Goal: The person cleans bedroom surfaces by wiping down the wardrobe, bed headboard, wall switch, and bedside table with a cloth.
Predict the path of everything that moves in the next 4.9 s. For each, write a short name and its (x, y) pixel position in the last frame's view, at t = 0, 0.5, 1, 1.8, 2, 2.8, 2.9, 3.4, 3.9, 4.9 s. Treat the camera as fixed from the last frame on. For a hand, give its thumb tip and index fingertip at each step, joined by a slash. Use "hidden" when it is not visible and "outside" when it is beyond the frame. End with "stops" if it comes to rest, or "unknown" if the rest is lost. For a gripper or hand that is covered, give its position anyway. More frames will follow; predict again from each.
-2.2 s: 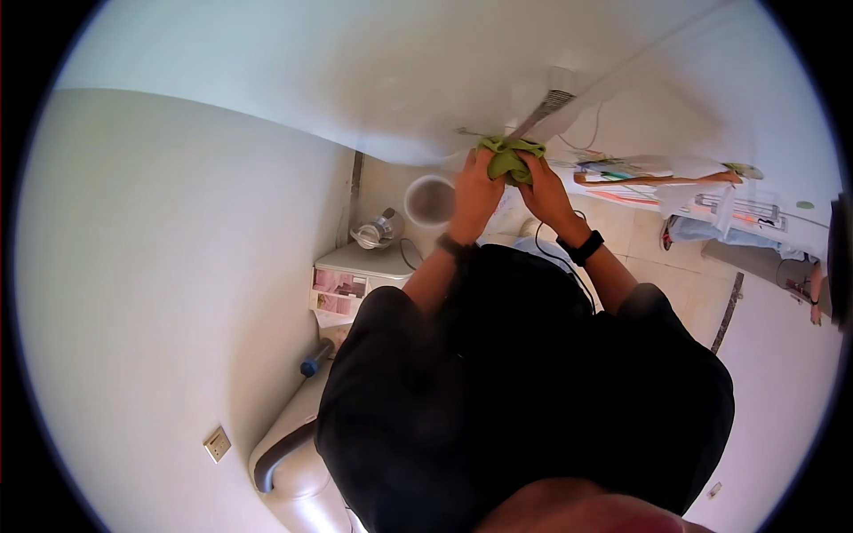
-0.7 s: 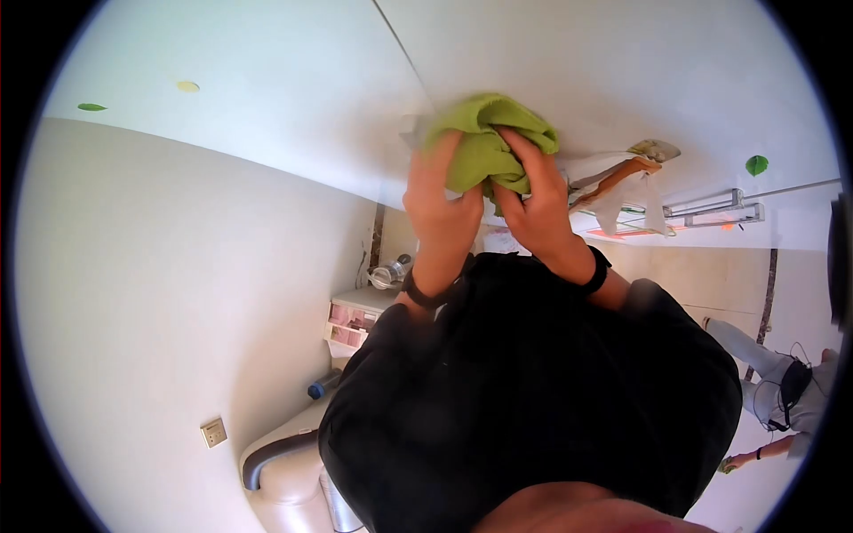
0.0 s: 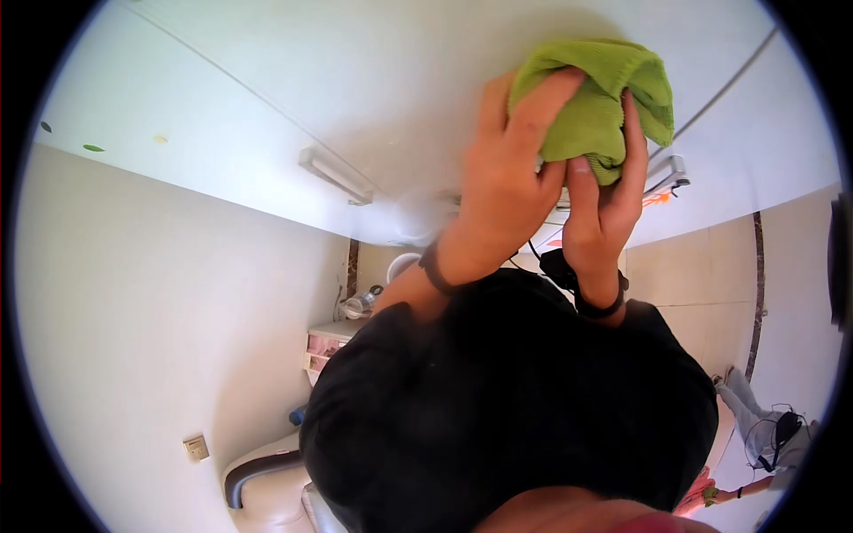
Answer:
green cloth: (592, 107) (617, 130) (730, 146) (680, 160) (668, 180) (594, 194) (561, 222) (366, 358) (333, 406) (362, 403)
left hand: (554, 131)/(575, 74) (586, 154)/(590, 114) (708, 157)/(746, 136) (654, 175)/(682, 137) (648, 198)/(676, 165) (578, 218)/(585, 183) (548, 244)/(549, 213) (369, 365)/(356, 348) (344, 414)/(332, 407) (372, 409)/(359, 407)
right hand: (580, 156)/(619, 94) (617, 170)/(638, 119) (712, 170)/(731, 137) (668, 184)/(685, 153) (655, 209)/(671, 177) (588, 216)/(600, 193) (558, 238)/(567, 217) (373, 371)/(359, 352) (346, 409)/(326, 406) (371, 402)/(358, 403)

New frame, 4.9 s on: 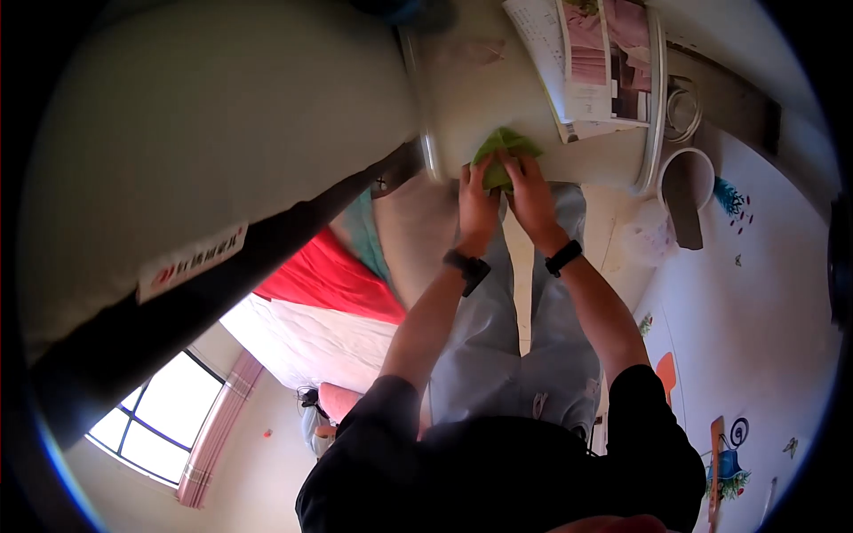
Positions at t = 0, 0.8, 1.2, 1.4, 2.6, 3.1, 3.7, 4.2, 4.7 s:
green cloth: (503, 156) (500, 170) (541, 184) (593, 198) (661, 188) (660, 318) hidden hidden hidden
left hand: (494, 185)/(490, 152) (490, 195)/(489, 167) (527, 202)/(533, 178) (573, 209)/(585, 188) (652, 194)/(659, 176) (648, 323)/(669, 289) unknown
right hand: (514, 183)/(502, 150) (505, 191)/(502, 169) (548, 201)/(545, 180) (592, 212)/(596, 190) (655, 208)/(669, 186) (660, 331)/(679, 301) unknown

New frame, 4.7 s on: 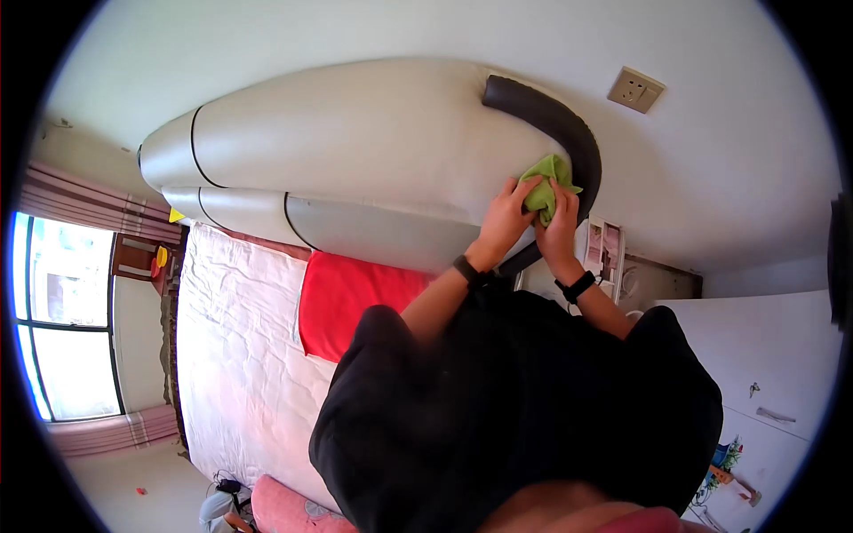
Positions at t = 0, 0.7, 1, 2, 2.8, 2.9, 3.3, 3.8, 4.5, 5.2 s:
green cloth: (548, 185) (554, 154) (568, 192) (429, 223) (426, 227) (450, 226) (454, 236) (527, 284) (591, 245) (593, 195)
left hand: (535, 209)/(539, 177) (542, 158)/(550, 130) (554, 198)/(565, 176) (425, 234)/(416, 214) (418, 228)/(415, 215) (443, 230)/(442, 217) (447, 248)/(444, 226) (444, 309)/(429, 299) (536, 280)/(544, 267) (592, 211)/(585, 174)
right hand: (537, 211)/(553, 179) (554, 174)/(567, 140) (557, 206)/(575, 185) (436, 237)/(427, 211) (433, 238)/(428, 212) (456, 239)/(456, 213) (458, 251)/(453, 227) (531, 292)/(539, 277) (588, 251)/(603, 239) (585, 211)/(596, 187)

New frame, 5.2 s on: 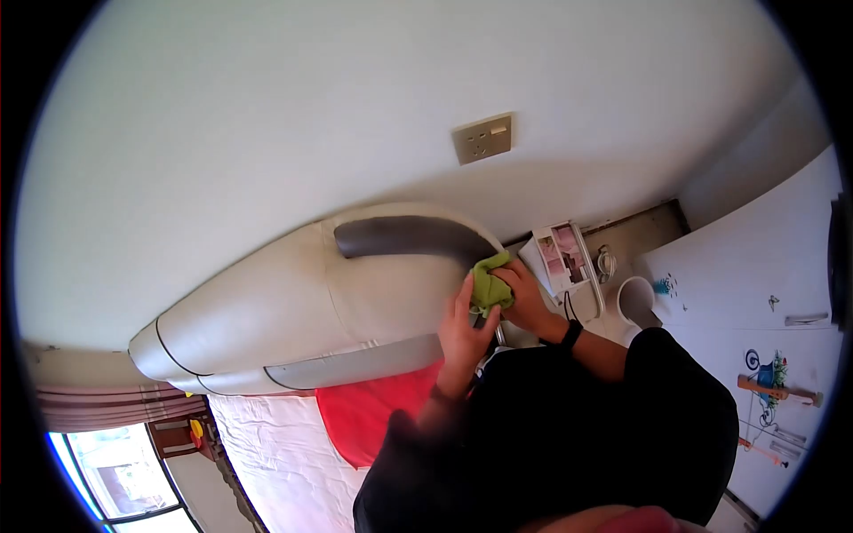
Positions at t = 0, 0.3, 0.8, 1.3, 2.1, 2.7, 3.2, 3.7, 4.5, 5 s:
green cloth: (490, 284) (519, 218) (646, 92) (643, 68) (678, 63) (621, 99) (505, 121) (526, 120) (651, 67) (690, 66)
left hand: (495, 304)/(469, 275) (527, 240)/(499, 205) (645, 120)/(632, 80) (643, 90)/(624, 57) (674, 88)/(669, 55) (619, 121)/(602, 84) (507, 148)/(472, 125) (531, 150)/(500, 125) (652, 86)/(649, 48) (690, 82)/(701, 54)
right hand: (492, 298)/(491, 270) (528, 238)/(522, 201) (632, 115)/(650, 83) (635, 89)/(649, 54) (670, 82)/(681, 51) (615, 119)/(624, 86) (525, 147)/(501, 111) (549, 154)/(525, 114) (636, 87)/(648, 60) (668, 76)/(682, 67)

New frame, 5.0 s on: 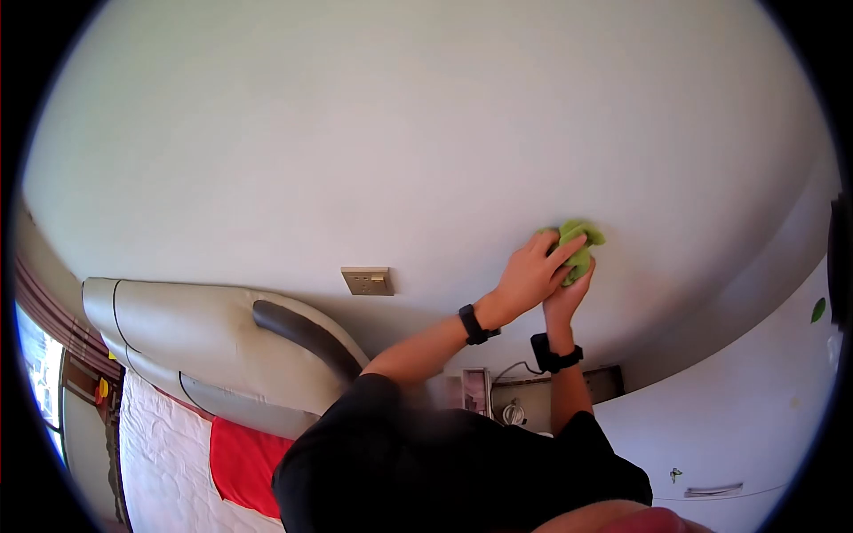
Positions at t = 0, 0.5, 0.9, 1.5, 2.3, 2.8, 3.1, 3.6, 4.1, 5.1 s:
green cloth: (576, 248) (440, 289) (550, 261) (574, 305) (516, 282) (463, 317) (437, 304) (438, 303) (413, 408) (374, 415)
left hand: (565, 266)/(582, 237) (439, 305)/(431, 277) (545, 279)/(555, 252) (569, 315)/(586, 304) (506, 295)/(511, 274) (451, 327)/(455, 309) (427, 311)/(428, 293) (426, 319)/(427, 300) (405, 413)/(401, 398) (371, 430)/(370, 418)
right hand: (552, 257)/(576, 248) (437, 305)/(447, 283) (530, 275)/(553, 257) (555, 311)/(571, 301) (503, 297)/(524, 275) (458, 329)/(468, 314) (437, 314)/(444, 299) (437, 316)/(445, 302) (413, 416)/(416, 398) (376, 423)/(381, 410)

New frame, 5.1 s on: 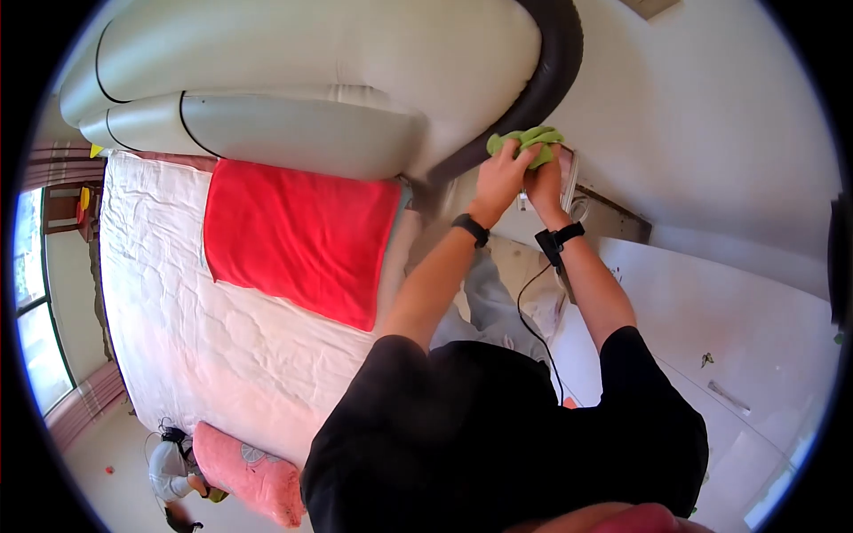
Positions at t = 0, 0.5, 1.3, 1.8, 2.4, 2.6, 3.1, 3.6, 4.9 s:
green cloth: (528, 145) (483, 236) (508, 203) (470, 207) (513, 224) (535, 235) (508, 227) (494, 227) (446, 226)
left hand: (520, 165)/(532, 146) (477, 244)/(473, 226) (502, 214)/(504, 196) (472, 214)/(467, 199) (507, 229)/(508, 217) (529, 238)/(532, 230) (503, 233)/(502, 222) (490, 237)/(488, 221) (448, 235)/(440, 225)
right hand: (520, 158)/(535, 142) (489, 248)/(492, 232) (509, 218)/(517, 205) (472, 222)/(477, 207) (516, 232)/(519, 220) (537, 245)/(539, 233) (510, 232)/(515, 219) (497, 233)/(502, 220) (455, 234)/(453, 221)

